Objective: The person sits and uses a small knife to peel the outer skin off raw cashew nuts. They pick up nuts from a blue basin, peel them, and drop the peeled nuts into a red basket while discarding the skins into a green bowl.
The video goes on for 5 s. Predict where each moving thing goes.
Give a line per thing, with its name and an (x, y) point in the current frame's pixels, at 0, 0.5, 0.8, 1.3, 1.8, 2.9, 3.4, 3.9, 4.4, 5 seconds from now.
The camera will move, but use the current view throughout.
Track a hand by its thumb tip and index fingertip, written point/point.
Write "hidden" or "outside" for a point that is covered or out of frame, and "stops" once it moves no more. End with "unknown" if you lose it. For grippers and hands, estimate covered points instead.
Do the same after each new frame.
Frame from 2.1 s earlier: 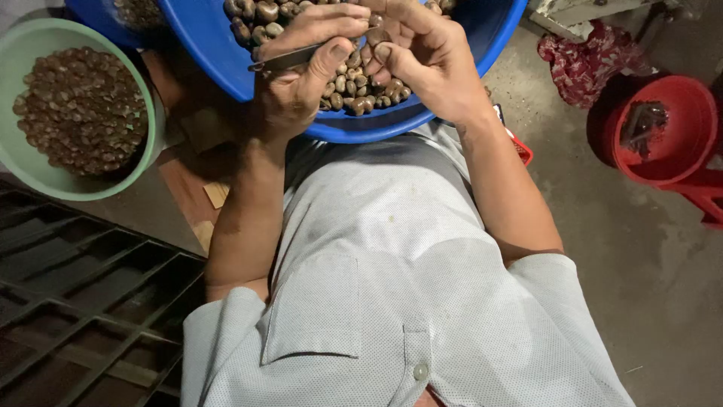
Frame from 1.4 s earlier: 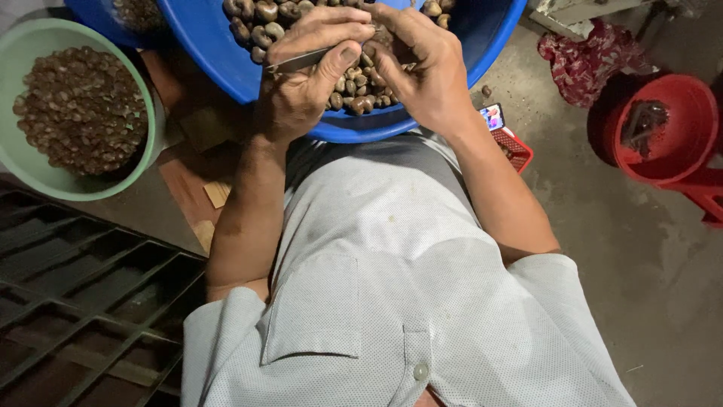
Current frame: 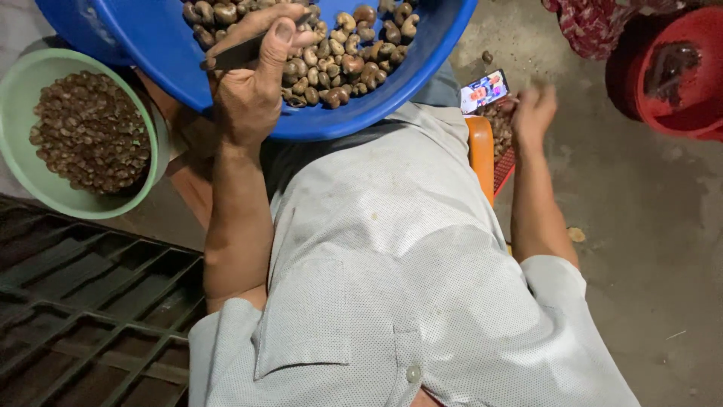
small dark knife: (251, 49) (250, 45) (248, 48) (235, 45) (235, 56) (242, 51) (245, 54) stops
left hand: (285, 26)/(302, 14) (278, 19)/(297, 12) (276, 26)/(294, 15) (263, 20)/(279, 7) (272, 31)/(292, 7) (279, 32)/(298, 14) (283, 31)/(298, 11) (286, 31)/(299, 12) (287, 33)/(301, 11) (282, 26)/(298, 9)
right hand: (529, 89)/(529, 80) (369, 7)/outside (379, 8)/(367, 4) (352, 17)/outside (315, 14)/(320, 14) (307, 29)/(327, 20) (320, 11)/(319, 2) (317, 15)/(322, 20) (317, 18)/(325, 20) (321, 20)/(338, 23)

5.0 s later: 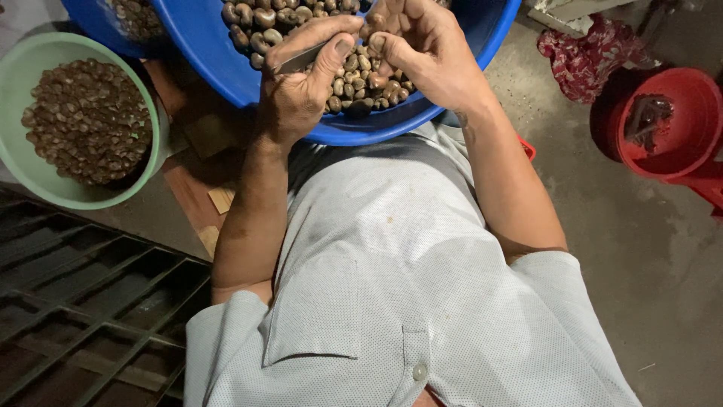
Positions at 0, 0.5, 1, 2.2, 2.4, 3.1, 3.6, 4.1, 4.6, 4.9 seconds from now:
small dark knife: (307, 55) (306, 56) (307, 57) (304, 60) (294, 42) (286, 42) (279, 42) (291, 51) (299, 55) (307, 61)
cashew nut: (375, 23) (377, 21) (379, 24) (362, 45) (347, 34) (338, 29) (331, 26) (356, 38) (369, 30) (376, 27)
left hand: (345, 37)/(358, 24) (346, 40)/(359, 22) (348, 39)/(361, 25) (342, 45)/(357, 33) (332, 35)/(342, 40) unknown
right hand: (373, 37)/(388, 42) (371, 33)/(387, 36) (371, 33)/(393, 36) (356, 54)/(368, 51) (357, 44)/(377, 23) (299, 222)/(269, 219) (355, 40)/(355, 15) (359, 53)/(360, 31) (374, 46)/(381, 35) (370, 43)/(373, 19)

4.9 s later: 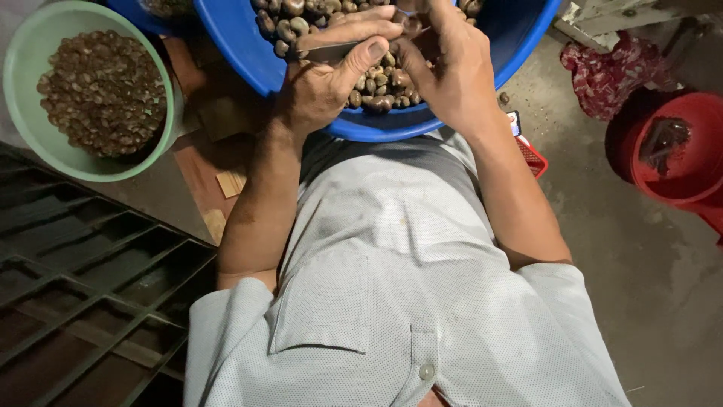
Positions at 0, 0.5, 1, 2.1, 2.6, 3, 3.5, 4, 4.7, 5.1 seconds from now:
small dark knife: (337, 51) (336, 52) (333, 47) (331, 49) (331, 54) (331, 47) (325, 40) (317, 26) (293, 13) (328, 41)
cashew nut: hidden hidden hidden hidden hidden hidden hidden hidden outside (397, 34)
left hand: (382, 41)/(397, 29) (380, 40)/(396, 26) (377, 35)/(394, 24) (381, 47)/(396, 30) (376, 38)/(392, 24) (370, 33)/(386, 21) (366, 22)/(382, 22) (363, 13)/(365, 6) outside (371, 34)/(387, 20)
right hand: (400, 39)/(407, 15) (391, 40)/(403, 18) (386, 45)/(403, 25) (397, 46)/(398, 22) (412, 39)/(423, 29) (563, 69)/(560, 75) (531, 139)/(530, 137) (433, 31)/(429, 10) (397, 37)/(397, 12) (388, 47)/(400, 12)

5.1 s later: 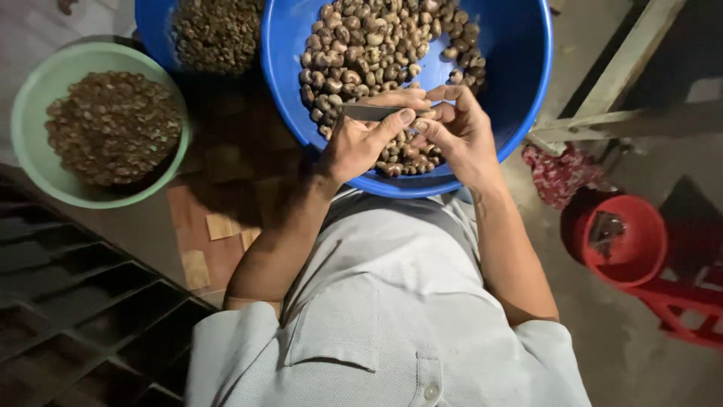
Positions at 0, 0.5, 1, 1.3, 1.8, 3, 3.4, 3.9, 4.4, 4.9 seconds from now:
small dark knife: (376, 112) (391, 116) (390, 112) (385, 115) (389, 114) (375, 124) (379, 124) (376, 119) (370, 116) (373, 122)
cashew nut: (427, 115) (426, 117) (425, 116) (426, 114) (421, 112) (529, 129) hidden hidden hidden hidden
left hand: (410, 112)/(423, 105) (413, 121)/(424, 110) (412, 119)/(424, 106) (409, 119)/(423, 106) (411, 116)/(422, 103) (409, 121)/(419, 114) (413, 122)/(420, 115) (408, 115)/(416, 108) (398, 113)/(407, 102) (407, 117)/(420, 106)
right hand: (417, 123)/(427, 101) (416, 124)/(429, 105) (422, 123)/(427, 104) (425, 119)/(428, 104) (423, 116)/(416, 116) (526, 135)/(532, 126) (491, 224)/(486, 225) (551, 127)/(555, 119) (405, 148)/(400, 140) (416, 121)/(431, 109)

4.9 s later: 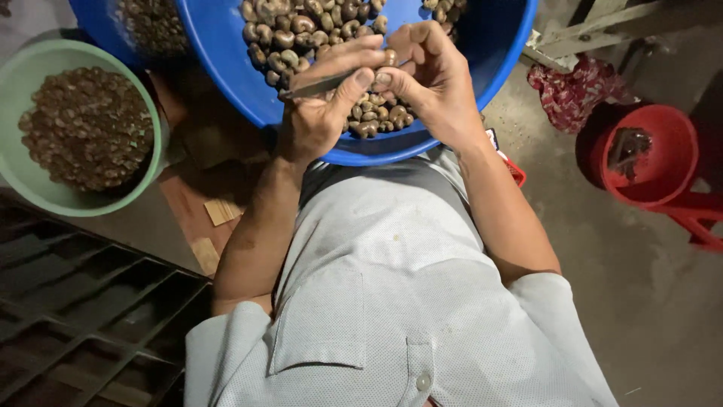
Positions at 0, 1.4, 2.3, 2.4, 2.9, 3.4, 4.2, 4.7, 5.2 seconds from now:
small dark knife: (328, 84) (330, 86) (327, 83) (326, 83) (324, 86) (333, 94) (331, 93) (323, 83) (315, 75)
cashew nut: (387, 58) (390, 66) (383, 68) (383, 66) (383, 64) (396, 55) (391, 60) (386, 63) (527, 59)
left hand: (366, 70)/(380, 53) (370, 78)/(381, 63) (367, 74)/(377, 58) (366, 71)/(377, 56) (367, 74)/(377, 56) (374, 83)/(386, 65) (371, 83)/(383, 66) (363, 68)/(373, 51) (355, 63)/(365, 48)
right hand: (379, 72)/(396, 54) (383, 77)/(390, 49) (382, 80)/(392, 61) (378, 78)/(391, 58) (381, 77)/(385, 69) (391, 75)/(395, 60) (386, 78)/(388, 66) (385, 77)/(390, 70) (521, 66)/(527, 59)

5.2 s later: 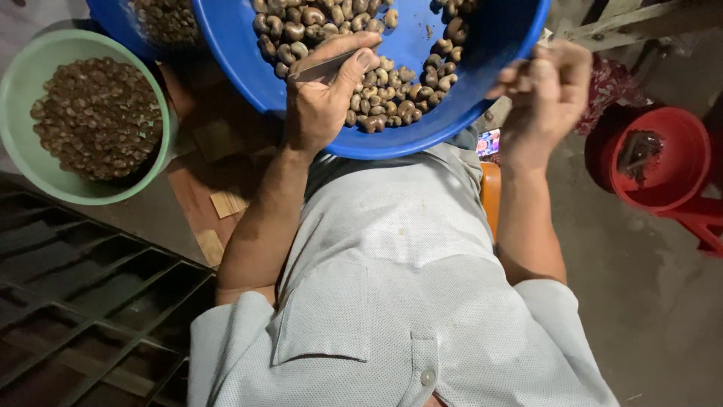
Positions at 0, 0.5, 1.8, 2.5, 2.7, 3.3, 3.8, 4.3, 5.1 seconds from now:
small dark knife: (325, 67) (329, 68) (335, 69) (335, 71) (337, 72) (332, 74) (331, 78) (352, 80) (350, 78)
cashew nut: hidden hidden hidden hidden hidden (389, 54) (393, 57) (412, 52) (405, 57)
left hand: (366, 55)/(376, 40) (367, 57)/(376, 42) (371, 62)/(380, 49) (372, 63)/(380, 51) (373, 66)/(382, 53) (370, 59)/(382, 45) (373, 62)/(384, 48) (386, 70)/(389, 53) (384, 65)/(388, 50)
right hand: (533, 62)/(539, 54) (496, 140)/(491, 148) (438, 62)/(446, 27) (405, 74)/(396, 57) (398, 88)/(391, 61) (389, 59)/(386, 45) (396, 61)/(402, 55) (414, 59)/(438, 67) (402, 68)/(417, 44)

